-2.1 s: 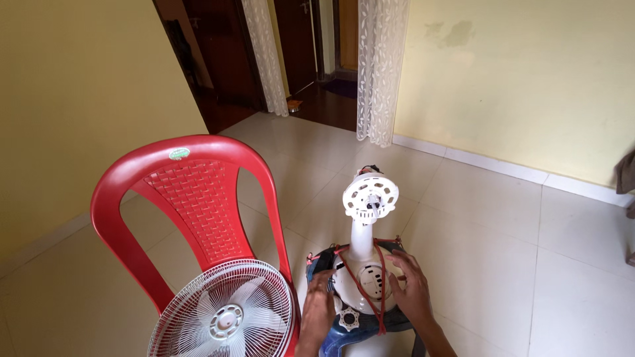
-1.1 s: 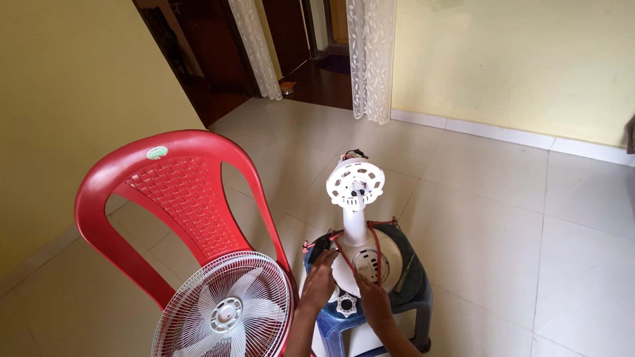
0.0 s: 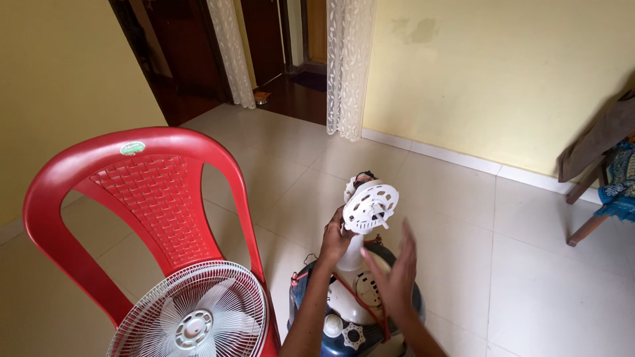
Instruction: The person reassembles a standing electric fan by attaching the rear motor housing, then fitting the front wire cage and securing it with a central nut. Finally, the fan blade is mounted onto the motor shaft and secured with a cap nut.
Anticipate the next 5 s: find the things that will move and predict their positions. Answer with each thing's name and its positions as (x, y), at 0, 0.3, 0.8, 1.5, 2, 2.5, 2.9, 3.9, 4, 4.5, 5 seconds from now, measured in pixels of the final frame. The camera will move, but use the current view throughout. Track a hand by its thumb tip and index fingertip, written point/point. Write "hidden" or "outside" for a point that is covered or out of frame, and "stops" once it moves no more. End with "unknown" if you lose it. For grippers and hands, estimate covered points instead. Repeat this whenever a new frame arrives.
right hand: (364, 254)/(407, 226) (345, 218)/(400, 183) (347, 216)/(400, 182) (378, 222)/(386, 167) (390, 217)/(377, 163) (390, 216)/(377, 163) (389, 217)/(378, 163) (380, 220)/(388, 166) (380, 220)/(388, 166) (372, 222)/(395, 169) (372, 228)/(398, 182)

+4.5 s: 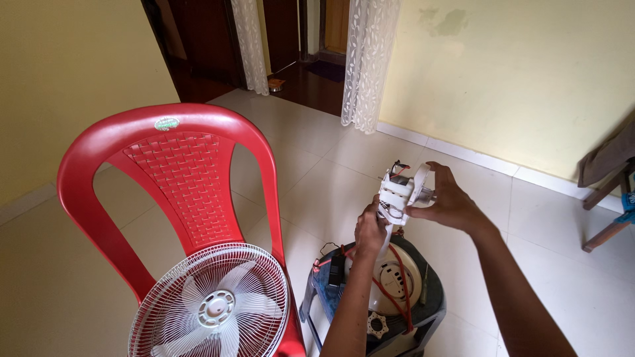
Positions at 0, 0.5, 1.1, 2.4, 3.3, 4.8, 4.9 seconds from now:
white fan motor head: (403, 192) (402, 197) (392, 193) (378, 192) (379, 192) (381, 192) (384, 194)
left hand: (382, 221)/(377, 195) (386, 225)/(376, 198) (374, 220)/(376, 215) (367, 223)/(365, 213) (372, 225)/(373, 217) (381, 218)/(355, 203) (385, 220)/(365, 208)
right hand: (405, 213)/(430, 163) (406, 219)/(436, 175) (415, 225)/(437, 181) (409, 209)/(423, 182) (410, 208)/(429, 182) (408, 290)/(420, 294) (407, 291)/(415, 297)

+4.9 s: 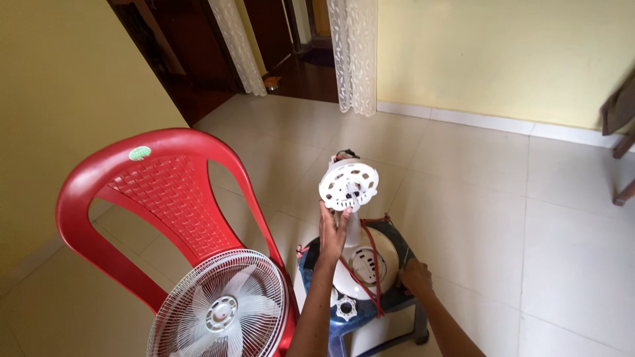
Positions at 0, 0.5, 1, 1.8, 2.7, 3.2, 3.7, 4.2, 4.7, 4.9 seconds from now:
small screwdriver: (404, 266) (402, 233) (372, 206) (363, 207) (360, 204) (362, 204) (391, 207) (379, 211) (375, 211) (373, 211)
right hand: (397, 271)/(406, 276) (399, 229)/(393, 235) (373, 214)/(376, 203) (365, 216)/(369, 201) (361, 217)/(369, 209) (363, 212)/(367, 211) (395, 213)/(395, 204) (383, 220)/(385, 207) (378, 220)/(382, 208) (376, 222)/(382, 210)

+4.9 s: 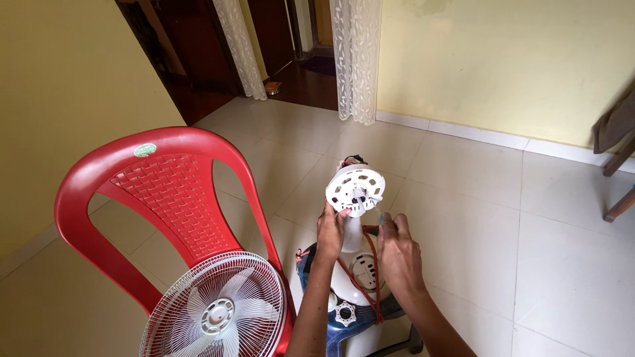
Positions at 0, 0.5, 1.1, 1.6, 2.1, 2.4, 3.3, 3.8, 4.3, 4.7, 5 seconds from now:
small screwdriver: (381, 216) (381, 216) (402, 186) (388, 185) (389, 190) (395, 197) (403, 269) (402, 279) stops
left hand: (346, 206)/(335, 192) (347, 207)/(336, 193) (346, 208)/(336, 197) (346, 208)/(334, 204) (349, 210)/(334, 200) (349, 211)/(335, 205) (351, 212)/(337, 206) (351, 212)/(336, 207) (351, 212)/(337, 207) (322, 266)/(317, 253) (312, 295)/(301, 276)
right hand: (382, 227)/(388, 215) (381, 225)/(385, 222) (382, 198)/(394, 190) (370, 197)/(382, 198) (371, 199)/(380, 197) (381, 204)/(388, 204) (399, 276)/(410, 275) (371, 203)/(376, 191) (370, 200)/(372, 192) (383, 264)/(384, 253) (395, 262)/(396, 257)

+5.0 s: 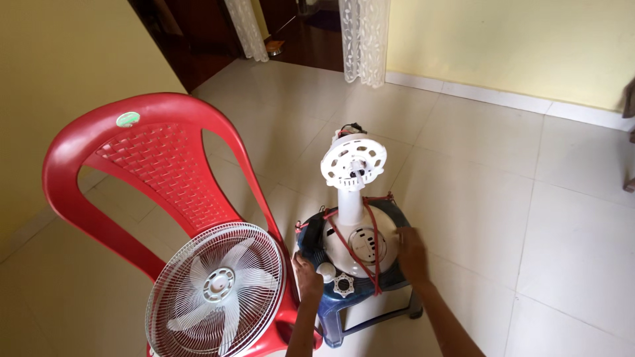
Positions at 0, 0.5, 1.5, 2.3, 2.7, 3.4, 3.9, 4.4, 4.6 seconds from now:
white wire fan cage with open hub: (218, 285) (218, 285) (218, 285) (218, 285) (218, 285) (214, 285) (190, 229) (265, 165) (331, 188)
left hand: (310, 270)/(300, 251) (315, 269)/(297, 255) (362, 273)/(366, 246) (315, 263)/(310, 224) (284, 277)/(273, 251) (258, 287)/(251, 264) (195, 297)/(152, 281) (133, 282)/(87, 269) (178, 240)/(144, 221)
right hand: (396, 240)/(397, 234) (413, 243)/(416, 242) (380, 263)/(375, 241) (334, 249)/(338, 229) (291, 288)/(295, 274) (272, 269)/(277, 265) (292, 259)/(289, 230) (386, 215)/(390, 186) (461, 168)/(445, 166)

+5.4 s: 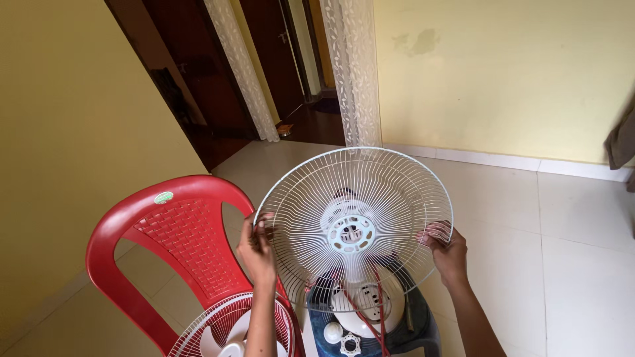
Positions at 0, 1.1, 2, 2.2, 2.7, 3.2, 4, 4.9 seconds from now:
white wire fan cage with open hub: (350, 233) (350, 227) stops
left hand: (260, 223)/(262, 213) (261, 220)/(262, 203) (258, 221)/(258, 201) (259, 217)/(257, 201) (339, 237)/(329, 230) (336, 235)/(333, 222) stops
right hand: (425, 237)/(428, 227) (421, 228)/(423, 219) (417, 221)/(419, 214) (418, 220)/(419, 213) (418, 222)/(421, 214) (416, 225)/(419, 218) (356, 217)/(356, 211) (357, 217)/(356, 213)

